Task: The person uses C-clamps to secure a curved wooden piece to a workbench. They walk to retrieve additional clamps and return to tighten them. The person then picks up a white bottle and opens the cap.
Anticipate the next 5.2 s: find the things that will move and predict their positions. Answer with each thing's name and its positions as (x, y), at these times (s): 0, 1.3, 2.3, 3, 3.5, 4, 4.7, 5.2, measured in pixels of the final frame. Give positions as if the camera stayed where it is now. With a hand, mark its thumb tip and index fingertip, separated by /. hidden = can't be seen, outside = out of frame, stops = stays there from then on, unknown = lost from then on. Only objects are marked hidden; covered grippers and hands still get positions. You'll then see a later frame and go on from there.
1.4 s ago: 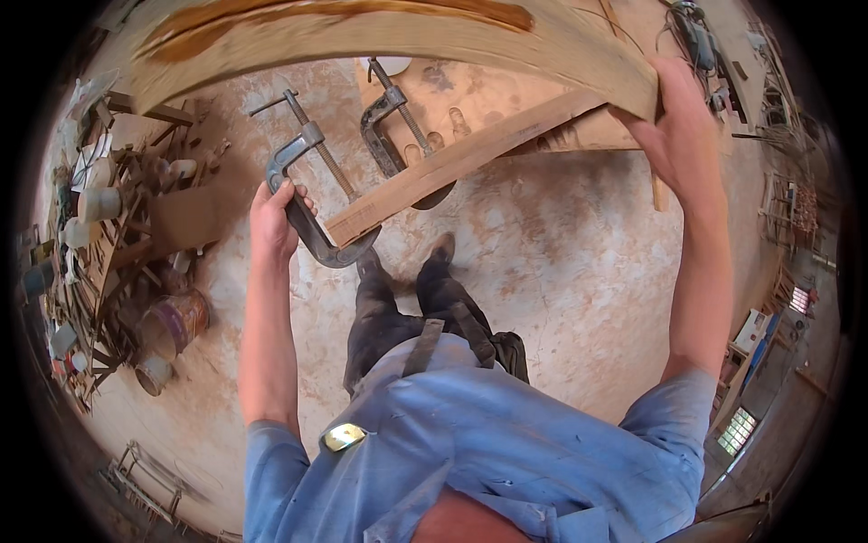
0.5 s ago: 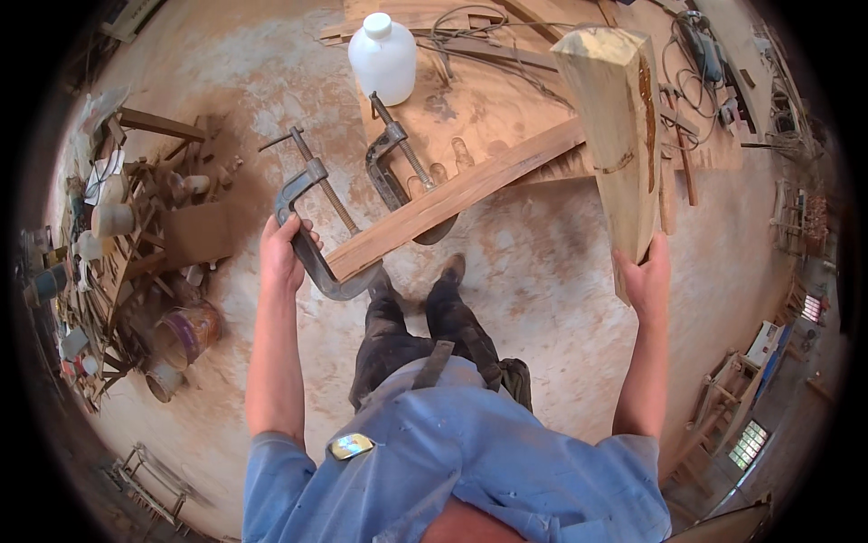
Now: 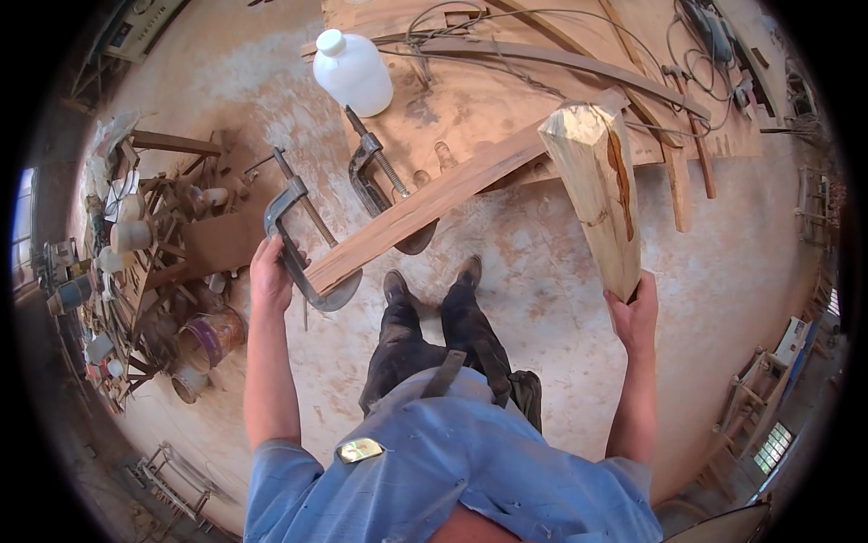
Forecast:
pale curved wooden piece with brown streak: (604, 190) (660, 222) (701, 169) (695, 178) (683, 170) (667, 143) stops
left hand: (277, 234)/(286, 235) (574, 342)/(585, 316) (546, 298)/(546, 278) (625, 241)/(622, 196) (634, 221)/(630, 189) (628, 235)/(628, 199) (712, 281)/(704, 277) (678, 247)/(669, 245)
right hand: (609, 292)/(627, 273) (694, 199)/(687, 176) (716, 182)/(718, 148) (642, 360)/(646, 355) (659, 357)/(664, 351) (652, 366)/(654, 363) (665, 380)/(662, 377) (677, 385)/(675, 388)

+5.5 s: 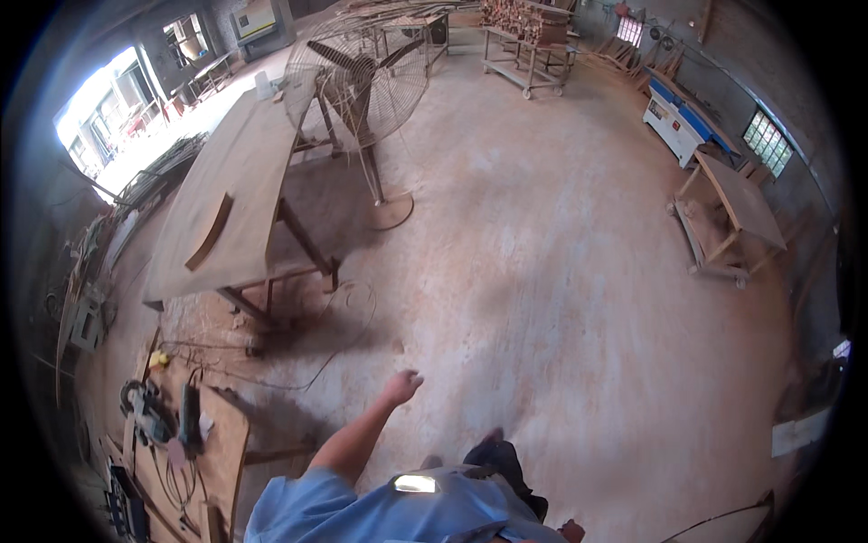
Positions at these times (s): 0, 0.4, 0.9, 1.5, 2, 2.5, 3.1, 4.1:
left hand: (428, 382)/(421, 378) (445, 331)/(435, 338) (474, 226)/(466, 238) (473, 147)/(463, 158) (434, 100)/(433, 107) (405, 80)/(406, 82) (352, 72)/(353, 74) (300, 69)/(300, 71)
right hand: (566, 519)/(561, 523) (606, 374)/(607, 379) (606, 236)/(602, 243) (549, 118)/(548, 120) (511, 93)/(511, 96) (452, 66)/(453, 67) (413, 59)/(413, 59) (349, 51)/(348, 51)

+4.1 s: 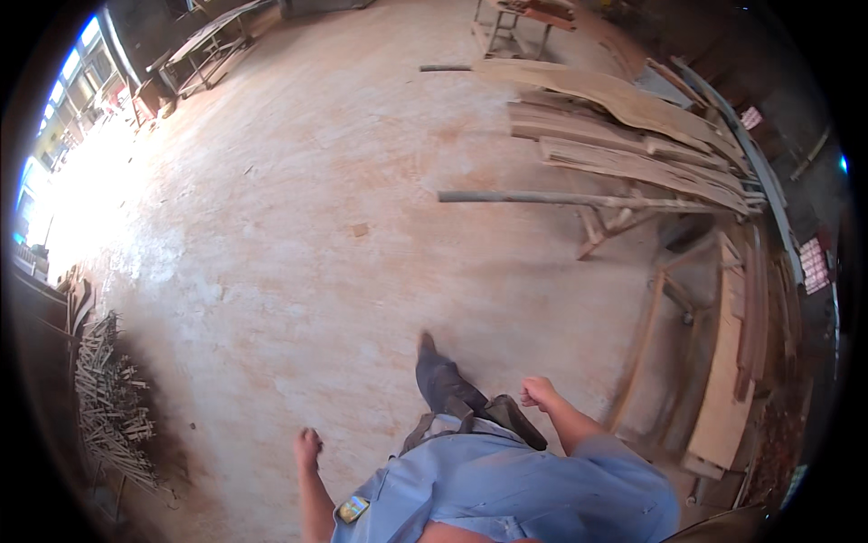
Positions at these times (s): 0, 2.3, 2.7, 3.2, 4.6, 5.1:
gray metal C-clamp: hidden (503, 7) (503, 7) (498, 5) (453, 38) (400, 91)
large black C-clamp: hidden (506, 8) (506, 8) (501, 9) (332, 68) (290, 131)
left hand: (313, 430)/(314, 432) (452, 12)/(451, 15) (495, 7)/(492, 10) (493, 8)/(493, 10) (449, 37)/(450, 40) (399, 87)/(404, 93)
right hand: (521, 384)/(522, 389) (490, 24)/(491, 27) (511, 17)/(516, 18) (502, 17)/(505, 19) (333, 59)/(331, 59) (308, 98)/(309, 95)

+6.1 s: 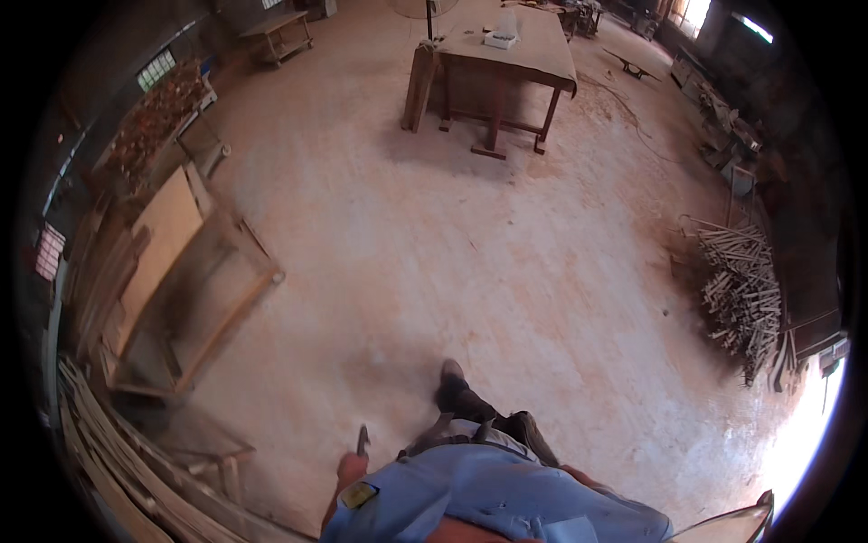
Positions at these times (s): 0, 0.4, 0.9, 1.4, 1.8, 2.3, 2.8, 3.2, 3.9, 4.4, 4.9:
gray metal C-clamp: (362, 443) (307, 323) (274, 206) (273, 141) (275, 109) (280, 80) (305, 48) (320, 31) (385, 10) outside outside
large black C-clamp: (562, 372) (501, 250) (422, 196) (385, 109) (360, 95) (356, 74) (362, 47) (373, 43) (404, 23) (435, 16) outside
left hand: (359, 462)/(355, 471) (334, 394)/(331, 406) (277, 217)/(276, 224) (254, 173)/(250, 176) (274, 118)/(270, 121) (279, 86)/(273, 89) (303, 53)/(299, 55) (317, 35)/(315, 37) (382, 13)/(380, 14) outside (486, 0)/(487, 2)
right hand: (540, 463)/(544, 471) (512, 265)/(516, 275) (427, 196)/(433, 202) (385, 110)/(389, 117) (360, 92)/(363, 97) (354, 73)/(358, 78) (360, 46)/(360, 49) (372, 43)/(373, 45) (402, 21)/(398, 23) (431, 14)/(428, 16) outside

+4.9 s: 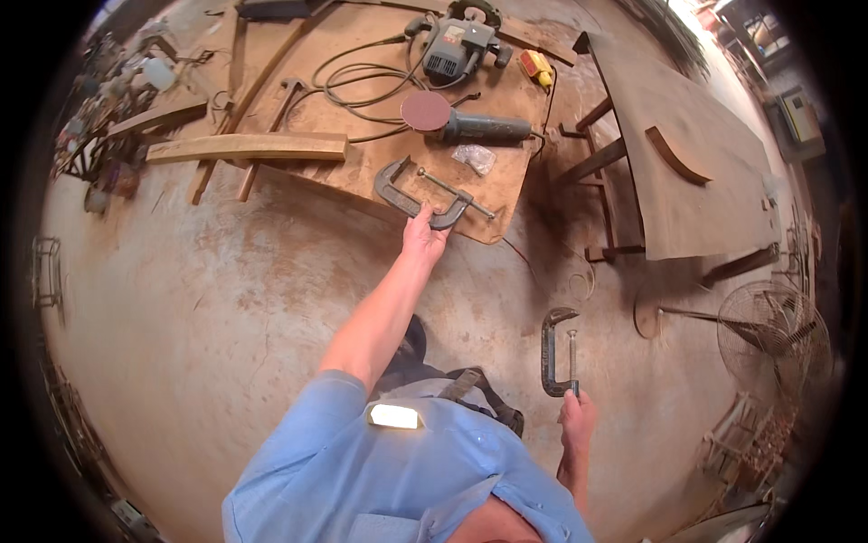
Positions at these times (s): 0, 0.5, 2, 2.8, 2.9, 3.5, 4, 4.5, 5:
large black C-clamp: (557, 353) (388, 267) (153, 182) (166, 178) (170, 179) (167, 179) (173, 181) stops
left hand: (427, 204)/(430, 201) (373, 237)/(403, 258) (142, 184)/(152, 185) (152, 179)/(160, 181) (154, 179)/(162, 181) (156, 180)/(164, 182) stops
right hand: (569, 394)/(566, 399) (418, 349)/(412, 345) (162, 225)/(164, 229) (160, 220)/(166, 225) (165, 225)/(169, 229) (160, 220)/(165, 229) (165, 222)/(172, 228) (178, 227)/(180, 233) (171, 220)/(174, 225)

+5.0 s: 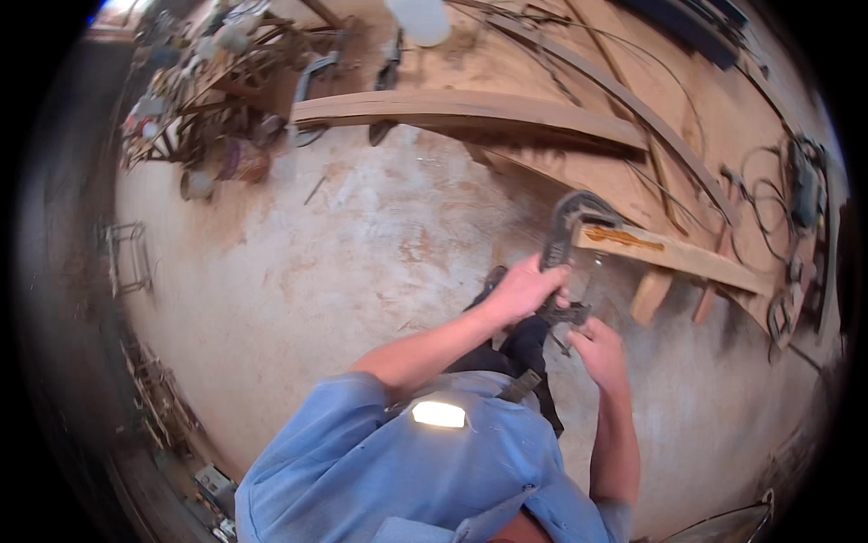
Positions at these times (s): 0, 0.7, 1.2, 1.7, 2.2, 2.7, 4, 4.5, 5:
large black C-clamp: (568, 259) (564, 259) (568, 258) (556, 254) (551, 252) stops
left hand: (566, 274)/(567, 268) (561, 272)/(560, 263) (572, 267)/(573, 269) (557, 264)/(559, 259) (555, 259)/(556, 258) (555, 257)/(556, 258) (558, 258)/(557, 259) (556, 254)/(556, 256) (551, 253)/(553, 254)
right hand: (572, 336)/(570, 338) (568, 334)/(575, 336) (554, 365)/(577, 347) (552, 348)/(571, 337) (551, 346)/(549, 343) (572, 347)/(556, 348) (569, 347)/(551, 342) (549, 357)/(570, 341) (567, 338)/(543, 342)

